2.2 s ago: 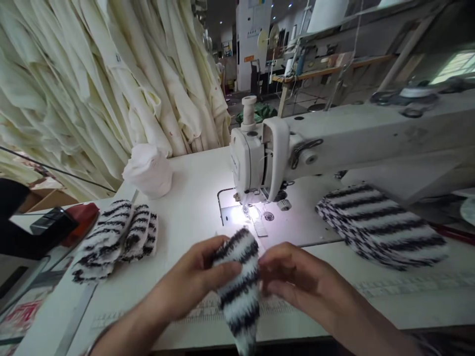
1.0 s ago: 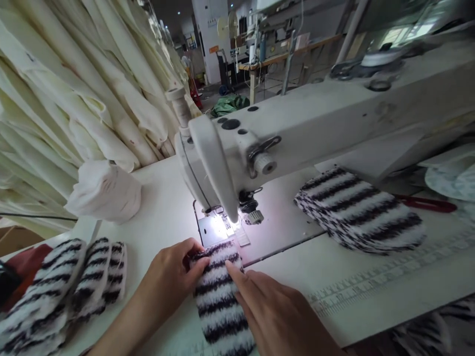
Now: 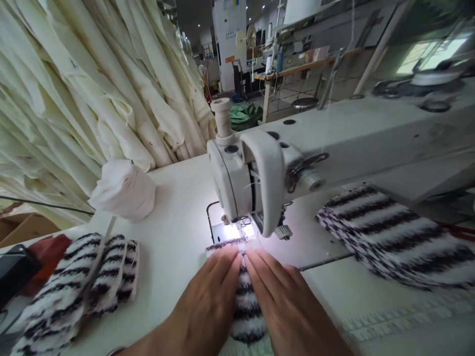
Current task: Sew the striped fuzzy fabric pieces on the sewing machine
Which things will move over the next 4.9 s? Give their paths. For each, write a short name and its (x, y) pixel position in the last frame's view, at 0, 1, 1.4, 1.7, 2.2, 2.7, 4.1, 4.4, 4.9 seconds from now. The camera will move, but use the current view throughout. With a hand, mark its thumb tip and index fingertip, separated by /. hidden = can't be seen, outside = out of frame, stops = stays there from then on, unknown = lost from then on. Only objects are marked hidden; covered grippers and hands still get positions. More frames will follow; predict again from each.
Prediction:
striped fuzzy fabric piece: (243, 290) (238, 274) (243, 278) (239, 265) (236, 241) (225, 240) (237, 259) (241, 259) (234, 245)
left hand: (236, 280)/(248, 259) (226, 288)/(232, 294) (233, 294)/(242, 293) (237, 300)/(253, 297) (226, 260)/(241, 255) (226, 252)/(238, 244) (229, 266)/(240, 256) (238, 263)/(245, 253) (246, 278)/(256, 275)
right hand: (269, 291)/(244, 263) (272, 272)/(252, 280) (296, 328)/(251, 295) (269, 347)/(246, 304) (260, 289)/(236, 261) (278, 255)/(251, 254) (270, 260)/(242, 250) (296, 275)/(250, 250) (322, 306)/(267, 266)

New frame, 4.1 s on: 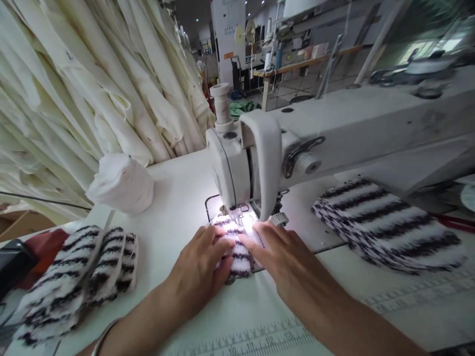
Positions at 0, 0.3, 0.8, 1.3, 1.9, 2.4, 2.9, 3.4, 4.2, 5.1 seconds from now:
striped fuzzy fabric piece: (235, 249) (238, 246) (228, 233) (222, 223) (209, 204) (211, 258) (216, 297) outside (207, 321) (180, 336)
left hand: (227, 255)/(238, 246) (236, 253)/(243, 243) (244, 266)/(253, 263) (239, 251)/(248, 243) (220, 230)/(230, 231) (205, 279)/(210, 283) unknown
right hand: (267, 249)/(240, 241) (292, 262)/(247, 240) (316, 291)/(264, 254) (274, 256)/(247, 241) (290, 276)/(251, 246) (226, 301)/(230, 290) unknown

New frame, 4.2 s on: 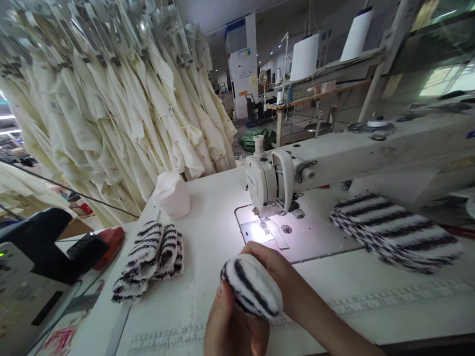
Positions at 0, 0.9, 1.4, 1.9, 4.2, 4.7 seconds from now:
striped fuzzy fabric piece: (252, 286) (230, 298) (188, 243) stops
white lining piece: hidden hidden hidden hidden (195, 264) (229, 275)
stack of white lining pieces: (172, 195) (172, 195) (172, 195) (172, 197) (199, 203) (201, 204)
loose pile of striped fuzzy pieces: (148, 259) (148, 259) (148, 259) (148, 259) (163, 232) (160, 236)
left hand: (229, 276)/(263, 288) (215, 289)/(218, 286) (98, 253)/(105, 252) (162, 183)/(165, 186) (148, 251)/(160, 238) (200, 185)/(194, 174)
right hand: (238, 252)/(249, 271) (209, 264)/(212, 274) (196, 226)/(202, 220) (190, 217)/(193, 217) (178, 249)/(177, 256) unknown

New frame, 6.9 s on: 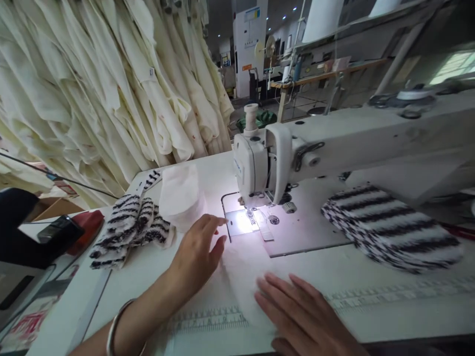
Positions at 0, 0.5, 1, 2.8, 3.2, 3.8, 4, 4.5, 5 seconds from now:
striped fuzzy fabric piece: hidden hidden hidden (402, 214) (285, 290) (251, 274) (253, 275) (252, 270) (254, 258)
white lining piece: (251, 277) (257, 285) (257, 285) (257, 285) (257, 285) hidden hidden hidden hidden
left hand: (229, 242)/(236, 229) (251, 271)/(264, 266) (224, 281)/(228, 276) (348, 306)/(340, 289) (293, 274)/(289, 264) (243, 240)/(238, 239) (245, 233)/(239, 237) (243, 231)/(238, 232) (247, 245)/(258, 231)
right hand: (282, 325)/(259, 297) (412, 212)/(406, 225) (326, 307)/(297, 295) (462, 193)/(442, 200) (336, 302)/(314, 271) (280, 279)/(264, 271) (282, 282)/(261, 259) (284, 275)/(266, 253) (282, 255)/(257, 235)

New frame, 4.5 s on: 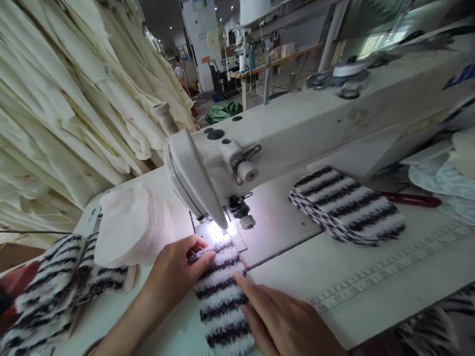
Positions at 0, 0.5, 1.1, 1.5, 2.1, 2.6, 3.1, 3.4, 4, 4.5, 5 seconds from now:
striped fuzzy fabric piece: (223, 299) (223, 282) (218, 273) (216, 273) (218, 269) (212, 256) (205, 238) (201, 236) (208, 239) (206, 257) (216, 261)
left hand: (209, 251)/(204, 252) (212, 270)/(224, 249) (198, 269)/(213, 246) (161, 260)/(178, 239) (219, 289)/(232, 279) (210, 270)/(223, 258) (208, 252)/(216, 237) (208, 250)/(213, 241) (200, 247)/(210, 248) (199, 250)/(214, 251) (208, 263)/(222, 246)
right hand: (254, 300)/(234, 275) (249, 276)/(224, 252) (247, 262)/(221, 241) (286, 278)/(244, 250) (255, 333)/(230, 292) (250, 300)/(223, 268) (243, 264)/(220, 250) (254, 254)/(225, 247) (239, 283)/(216, 258) (245, 272)/(217, 249) (246, 254)/(223, 244)

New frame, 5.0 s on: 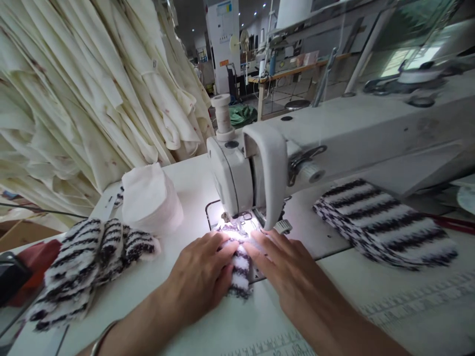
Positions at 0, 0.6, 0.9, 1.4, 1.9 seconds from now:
striped fuzzy fabric piece: (236, 262) (236, 249) (236, 249) (230, 237) (214, 210)
left hand: (228, 264)/(243, 248) (251, 282)/(257, 272) (246, 284)/(255, 284) (246, 283)/(258, 268) (228, 240)/(238, 233)
right hand: (269, 259)/(243, 246) (337, 304)/(283, 273) (328, 310)/(275, 278) (286, 286)/(256, 262) (278, 262)/(247, 245)

